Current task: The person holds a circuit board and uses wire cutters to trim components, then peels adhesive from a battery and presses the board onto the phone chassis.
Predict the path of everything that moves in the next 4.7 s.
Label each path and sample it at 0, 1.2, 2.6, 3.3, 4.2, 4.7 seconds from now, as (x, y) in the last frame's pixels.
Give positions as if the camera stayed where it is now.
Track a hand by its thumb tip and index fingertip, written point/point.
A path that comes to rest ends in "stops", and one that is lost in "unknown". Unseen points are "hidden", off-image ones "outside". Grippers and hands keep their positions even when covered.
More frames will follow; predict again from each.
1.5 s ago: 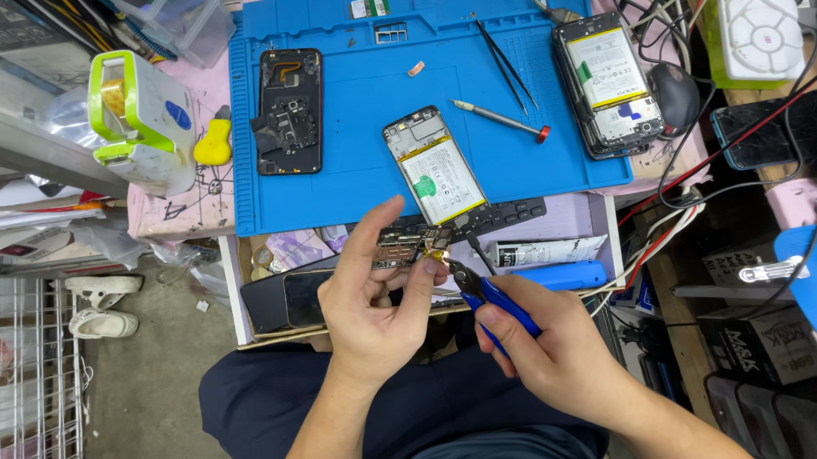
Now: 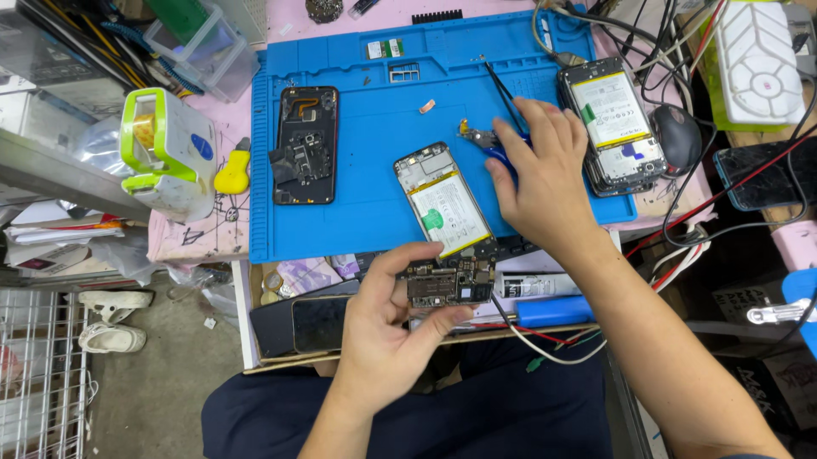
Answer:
phone circuit board: (449, 280) (454, 194) stops
left hand: (459, 311)/(434, 251) (452, 219)/(437, 168) stops
right hand: (492, 167)/(498, 123) (478, 219)/(479, 169) (482, 223)/(481, 170) stops

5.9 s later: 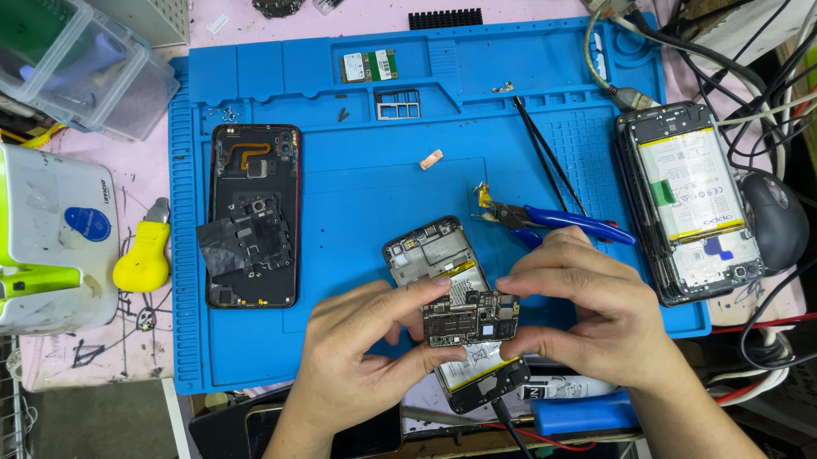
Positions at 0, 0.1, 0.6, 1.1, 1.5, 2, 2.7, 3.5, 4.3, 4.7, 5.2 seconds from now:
phone circuit board: (470, 319) (470, 317) (469, 305) (474, 310) (473, 324) (471, 323) (489, 309) (423, 337) (441, 313) (438, 316) (418, 299)
blue-handled wire cutters: (536, 222) (536, 222) (536, 222) (536, 222) (536, 222) (536, 222) (536, 222) (542, 222) (637, 225) (607, 218) (570, 210)
small metal shield piece with yellow tape: (484, 196) (484, 196) (484, 196) (484, 196) (484, 196) (484, 196) (484, 196) (484, 196) (495, 181) (503, 171) (505, 174)
left hand: (460, 357)/(444, 278) (461, 354)/(445, 278) (462, 348)/(446, 271) (465, 352)/(453, 276) (466, 373)/(446, 292) (464, 368)/(446, 285) (478, 362)/(466, 301) (431, 385)/(403, 297) (437, 356)/(425, 269) (438, 357)/(422, 271) (412, 307)/(382, 284)
right hand: (509, 360)/(507, 284) (506, 358)/(508, 284) (501, 341)/(506, 269) (506, 342)/(510, 278) (509, 363)/(511, 286) (511, 364)/(508, 287) (520, 357)/(525, 276) (578, 264)/(585, 241) (503, 149)/(523, 151) (493, 191)/(530, 137) (594, 234)/(609, 226)

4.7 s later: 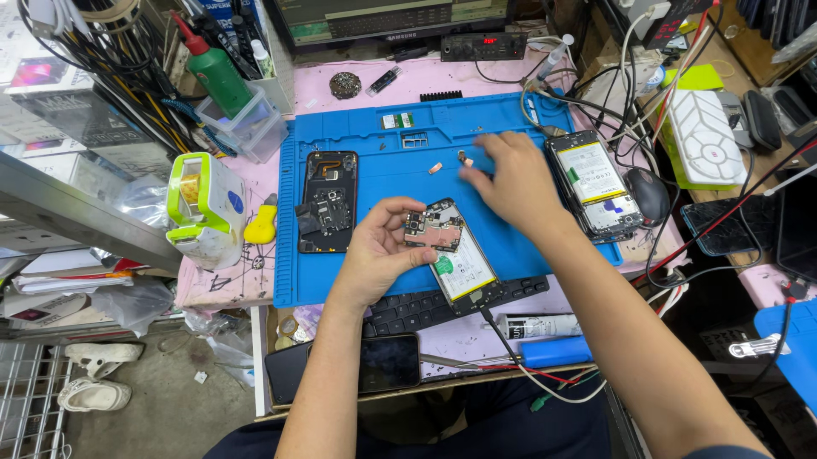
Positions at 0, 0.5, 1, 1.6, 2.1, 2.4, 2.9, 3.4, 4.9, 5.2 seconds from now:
phone circuit board: (433, 231) (422, 227) (420, 220) (416, 220) (429, 226) (419, 222) (390, 210) (447, 275) (449, 295) (453, 297)
blue-handled wire cutters: (531, 193) (508, 188) (551, 173) (565, 173) (536, 238) (545, 245) (574, 313) (501, 368) (505, 371) (507, 374)
precision screwdriver with red cap: hidden (495, 190) (513, 167) (544, 210) stops
left hand: (433, 254)/(423, 207) (418, 231)/(401, 219) (422, 229)/(414, 186) (417, 225)/(411, 205) (424, 230)/(414, 216) (419, 232)/(408, 186) (393, 215)/(389, 199) (451, 276)/(439, 256) (465, 319)/(439, 260) (469, 320)/(448, 257)
right hand: (461, 171)/(476, 141) (519, 193)/(526, 188) (535, 171)/(562, 177) (567, 160)/(559, 162) (527, 233)/(522, 236) (542, 254)/(537, 243) (584, 305)/(546, 328) (509, 393)/(483, 411) (524, 404)/(501, 423) (525, 411)/(507, 431)

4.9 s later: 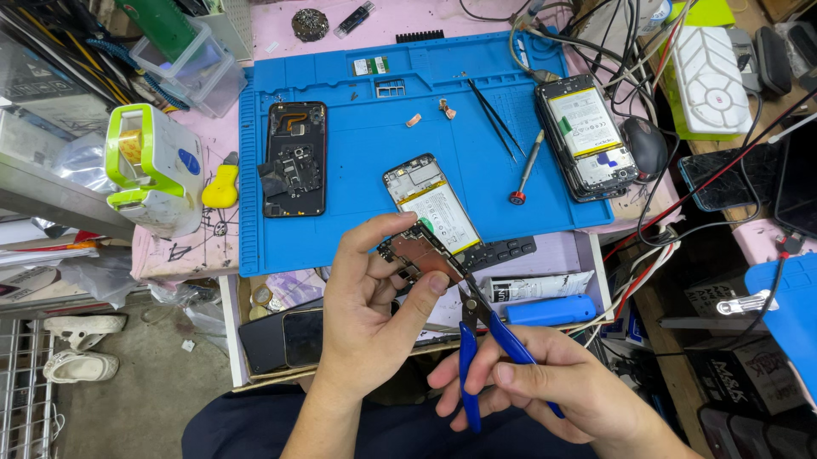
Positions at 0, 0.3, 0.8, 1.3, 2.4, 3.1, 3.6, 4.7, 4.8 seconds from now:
phone circuit board: (421, 258) (424, 260) (434, 268) (427, 283) (365, 218) (356, 184) (360, 197) stops
blue-handled wire cutters: (483, 334) (484, 337) (487, 336) (475, 354) (516, 190) (488, 155) stops
left hand: (439, 282)/(409, 220) (444, 283)/(418, 215) (445, 290)/(433, 227) (436, 305)/(441, 240) (375, 228)/(372, 167) (372, 201)/(370, 169) (426, 239)/(420, 216) (407, 232)/(418, 222) (405, 233)/(418, 224)
right hand: (502, 367)/(478, 386) (503, 374)/(484, 394) (529, 398)/(483, 387) (506, 400)/(476, 402) (507, 231)/(507, 206) (434, 222)/(420, 176) (444, 213)/(425, 185) (421, 283)/(459, 184) (422, 284)/(453, 184)

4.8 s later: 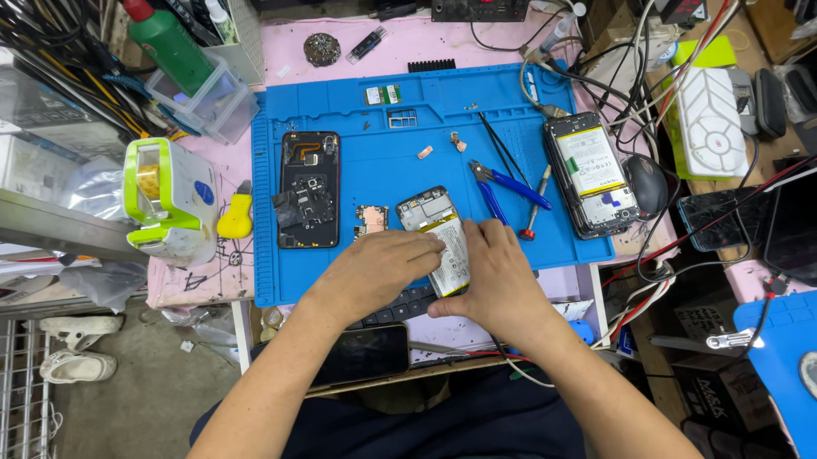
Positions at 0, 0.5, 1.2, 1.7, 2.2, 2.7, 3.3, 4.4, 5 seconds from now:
white phone battery with yellow edges: (448, 255) (452, 250) (485, 279) (480, 328) (466, 291) (476, 301) (472, 297) (396, 313) (394, 321)
open phone chassis with silver interior: (440, 241) (434, 246) (450, 258) stops
left hand: (418, 271)/(430, 261) (428, 250)/(441, 242) (476, 277)/(471, 258) (458, 314)/(459, 296) (376, 278)/(436, 265) (459, 297)/(458, 280) (455, 285)/(451, 277) (362, 259)/(388, 241) (352, 260)/(423, 224)
right hand: (433, 320)/(465, 220) (432, 319)/(463, 219) (482, 289)/(481, 264) (482, 347)/(480, 301) (489, 294)/(488, 291) (472, 305)/(487, 299) (477, 310)/(472, 292) (525, 210)/(530, 193) (527, 233)/(551, 188)

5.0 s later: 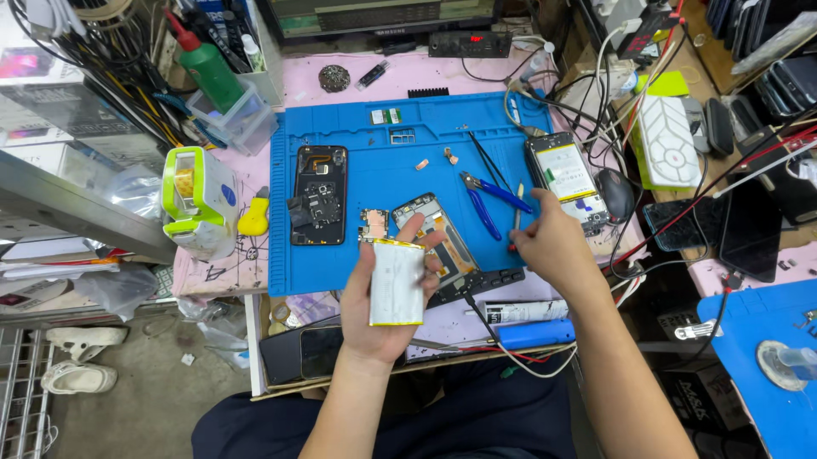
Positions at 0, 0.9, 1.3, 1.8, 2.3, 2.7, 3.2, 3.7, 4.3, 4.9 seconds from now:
white phone battery with yellow edges: (397, 283) (442, 308) (431, 309) (422, 305) (438, 320) (425, 301) (421, 297) (390, 274) (460, 300) (456, 306)
precision screwdriver with red cap: (517, 217) (485, 271) (469, 326) (460, 325) (470, 275) (478, 351) (484, 341) (533, 221) (509, 245) (509, 245)
left hand: (359, 245)/(421, 219) (407, 261)/(456, 235) (400, 264)/(459, 236) (390, 267)/(445, 234) (399, 273)/(448, 244) (385, 264)/(436, 229) (377, 260)/(428, 225) (373, 258)/(374, 212) (434, 294)/(428, 259) (456, 302)/(457, 293)
right hand: (513, 235)/(533, 196) (450, 279)/(453, 268) (456, 325)/(449, 321) (457, 335)/(444, 334) (459, 290)/(454, 290) (463, 320)/(456, 318) (457, 325)/(456, 324) (531, 256)/(542, 244) (462, 311)/(455, 296) (462, 316)/(457, 303)

